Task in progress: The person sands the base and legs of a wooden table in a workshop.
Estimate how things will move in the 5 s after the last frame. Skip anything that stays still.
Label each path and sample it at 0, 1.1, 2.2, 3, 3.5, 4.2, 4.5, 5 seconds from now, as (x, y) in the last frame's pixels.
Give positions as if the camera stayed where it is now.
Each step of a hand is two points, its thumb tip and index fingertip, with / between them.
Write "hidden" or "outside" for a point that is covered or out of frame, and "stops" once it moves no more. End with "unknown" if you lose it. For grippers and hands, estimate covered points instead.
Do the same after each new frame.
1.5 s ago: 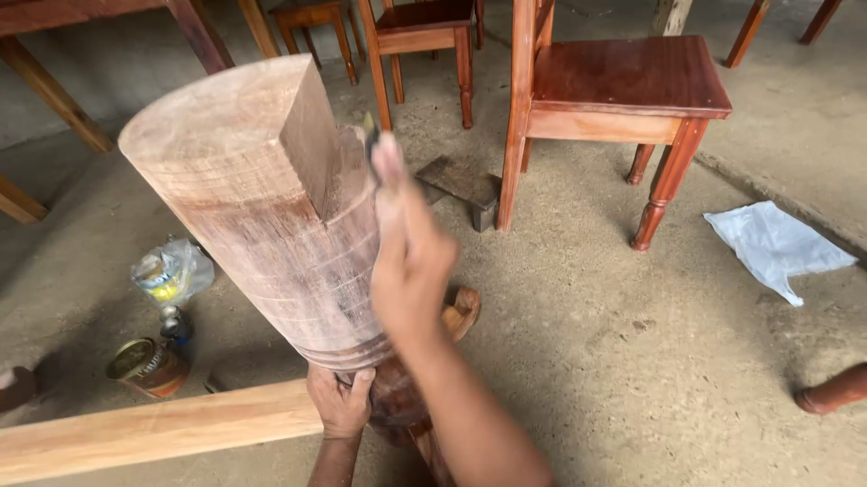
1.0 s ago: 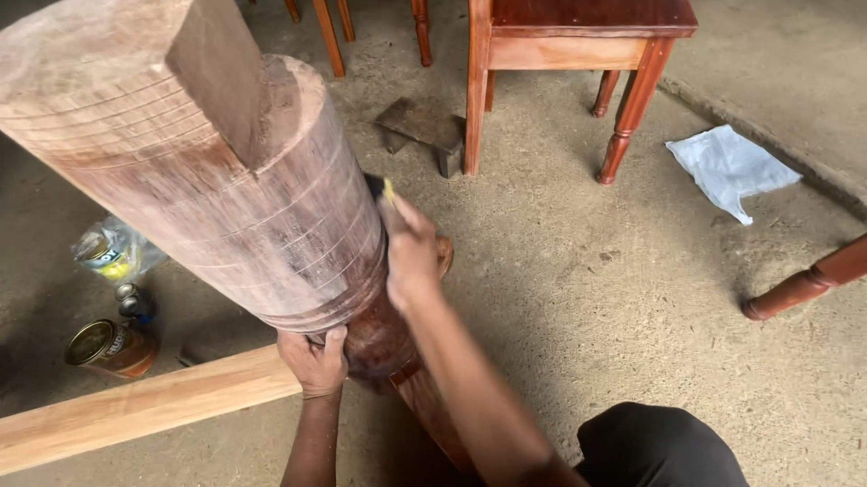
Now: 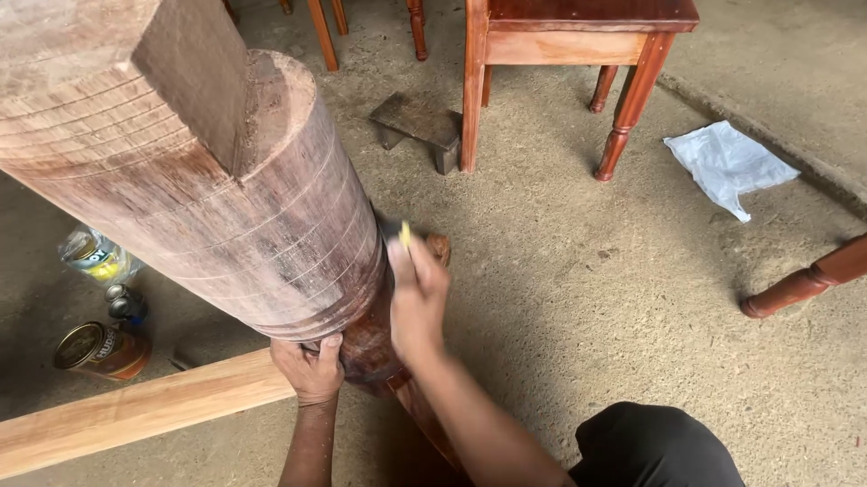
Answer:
folded black sandpaper with yellow backing: (394, 234) (387, 232) (384, 219) (382, 206) (382, 222) (326, 279) (347, 193) (302, 273)
left hand: (339, 329)/(303, 309) (340, 332)/(313, 314) (339, 334)/(314, 318) (308, 378)/(309, 363) (322, 343)/(291, 325) (334, 340)/(270, 299) (315, 346)/(274, 285) (316, 342)/(269, 286)
right hand: (392, 231)/(388, 213) (390, 246)/(380, 235) (387, 236)/(378, 218) (389, 214)/(370, 194) (383, 222)/(364, 208) (345, 293)/(321, 264) (363, 244)/(344, 210) (313, 295)/(303, 261)

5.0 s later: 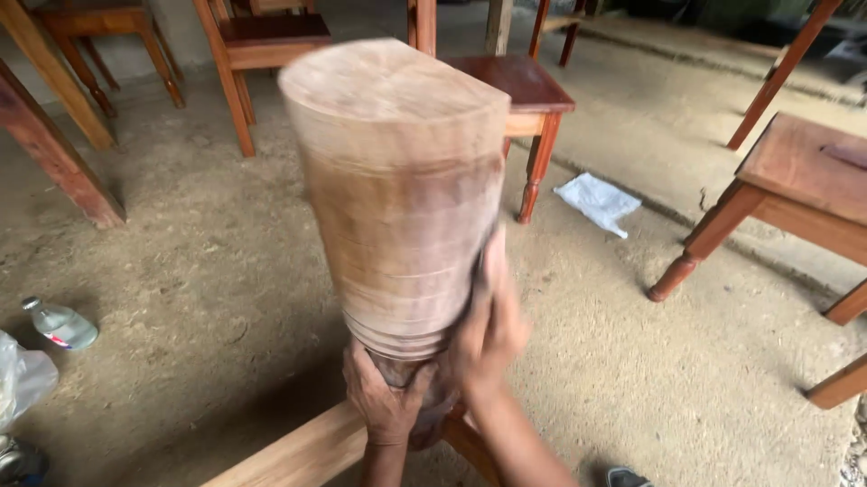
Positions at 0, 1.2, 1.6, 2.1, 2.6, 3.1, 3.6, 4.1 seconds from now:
folded black sandpaper with yellow backing: (482, 264) (487, 271) (499, 253) (479, 175) (494, 201) (494, 303) (482, 323) (508, 355)
left hand: (432, 360)/(357, 326) (381, 349)/(366, 332) (372, 351)/(362, 325) (367, 356)/(372, 336) (372, 349)/(365, 325) (375, 348)/(361, 321) (373, 349)/(369, 331) (443, 369)/(421, 337)
right hand: (488, 283)/(491, 250) (492, 284)/(495, 250) (499, 266)/(499, 243) (489, 229)/(491, 200) (500, 245)/(500, 214) (490, 297)/(485, 276) (481, 319)/(470, 306) (509, 364)/(507, 336)

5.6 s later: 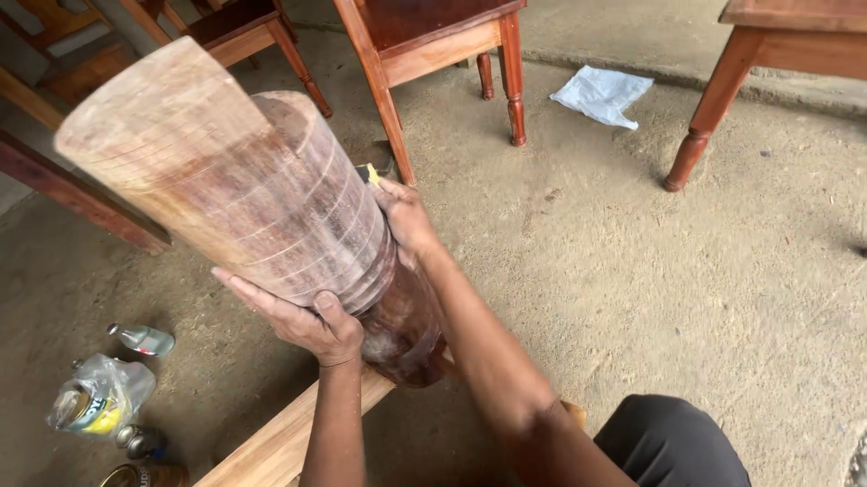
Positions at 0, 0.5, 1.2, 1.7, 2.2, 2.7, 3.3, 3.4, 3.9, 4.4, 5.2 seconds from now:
folded black sandpaper with yellow backing: (368, 177) (354, 196) (233, 197) (179, 176) (253, 257) (289, 264) (272, 267) (256, 255) (236, 245) (264, 256) (234, 254)
left hand: (330, 297)/(238, 284) (303, 297)/(229, 274) (276, 331)/(253, 286) (372, 315)/(266, 300) (380, 315)/(287, 293) (384, 313)/(290, 292) (383, 310)/(295, 291) stops
right hand: (379, 196)/(363, 190) (367, 217)/(351, 198) (261, 252)/(175, 254) (235, 212)/(150, 233) (300, 300)/(258, 292) (318, 300)/(266, 299) (304, 297)/(255, 297) (296, 296)/(253, 287) (272, 293)/(226, 278) (286, 283)/(223, 285) (253, 287)/(191, 284)

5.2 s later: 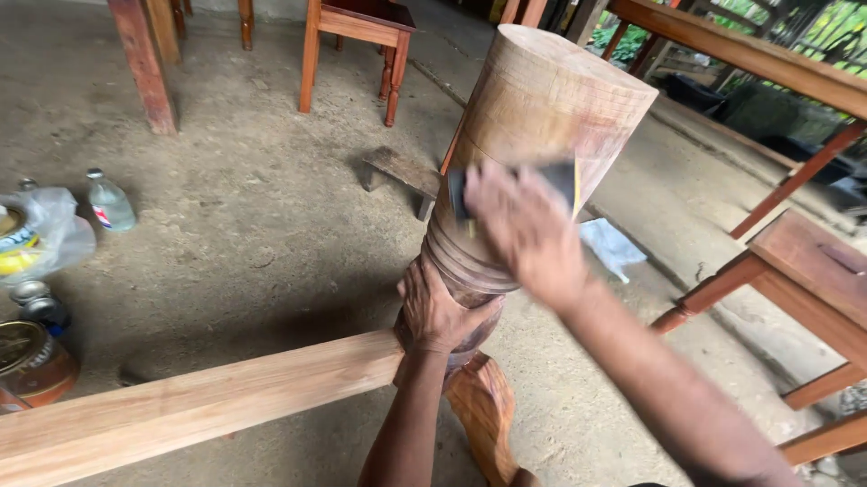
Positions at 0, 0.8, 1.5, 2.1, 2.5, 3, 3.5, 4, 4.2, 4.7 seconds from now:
folded black sandpaper with yellow backing: (522, 189) (535, 122) (598, 147) (566, 127) (550, 130) (592, 165) (561, 212) (533, 196) (517, 237) (489, 279)
right hand: (498, 222)/(467, 189) (491, 167)/(466, 135) (560, 177)/(534, 155) (554, 169)/(521, 138) (541, 174)/(510, 142) (552, 195)/(531, 169) (535, 235)/(508, 214) (504, 232)/(478, 202) (503, 262)/(463, 248) (490, 289)/(466, 267)

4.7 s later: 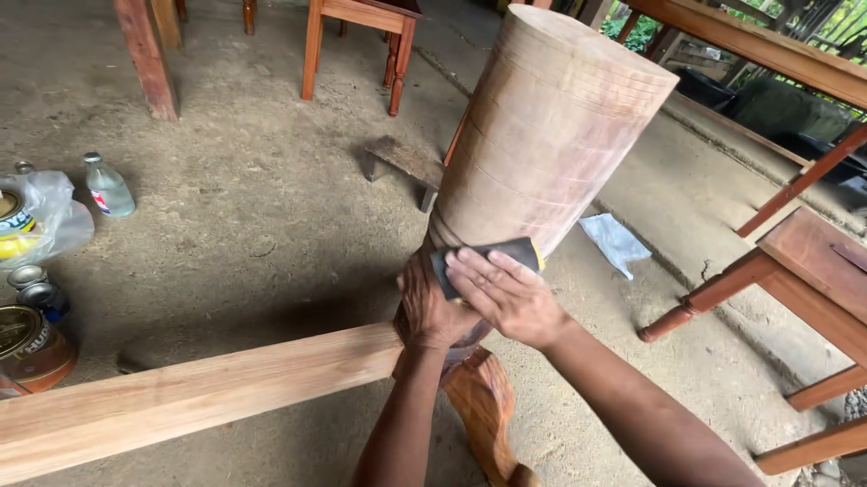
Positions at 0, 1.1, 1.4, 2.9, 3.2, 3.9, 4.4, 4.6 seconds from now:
folded black sandpaper with yellow backing: (488, 264) (499, 278) (521, 281) (439, 236) (442, 255) (442, 288) (437, 282) (425, 258)
left hand: (498, 286)/(424, 236) (486, 305)/(419, 248) (487, 305)/(423, 249) (454, 344)/(389, 265) (456, 344)/(387, 277) (452, 347)/(402, 290) (323, 380)/(296, 333) (325, 367)/(291, 349)
right hand: (488, 275)/(464, 251) (483, 296)/(445, 283) (511, 281)/(470, 268) (466, 297)/(426, 282) (449, 303)/(429, 286) (431, 309)/(404, 283) (429, 319)/(402, 293) (424, 311)/(414, 292)

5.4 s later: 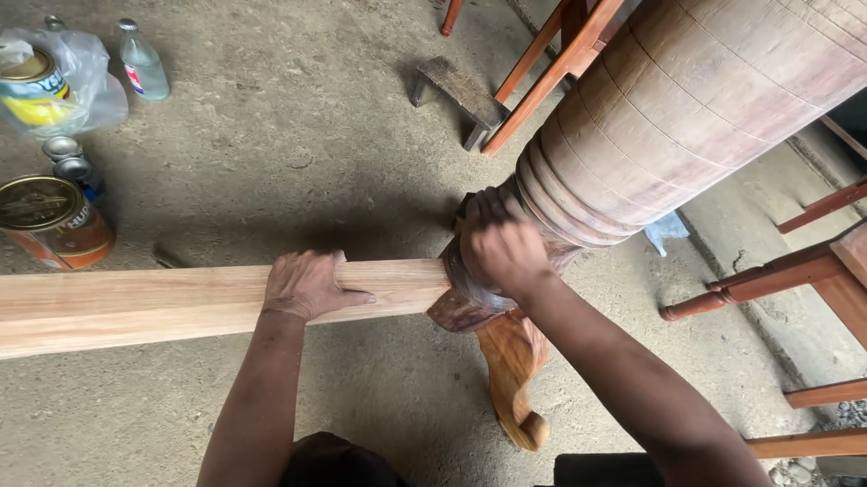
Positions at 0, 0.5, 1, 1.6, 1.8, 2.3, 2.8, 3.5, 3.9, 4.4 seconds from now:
folded black sandpaper with yellow backing: (496, 206) (534, 237) (541, 248) (501, 205) (539, 304) (552, 276) (503, 241) (490, 252) (503, 271) (543, 309)
right hand: (507, 257)/(489, 224) (531, 259)/(512, 222) (532, 261)/(511, 224) (511, 250)/(493, 212) (519, 324)/(493, 295) (544, 279)/(519, 253) (488, 275)/(469, 249) (488, 284)/(447, 261) (484, 306)/(465, 274) (540, 328)/(503, 308)

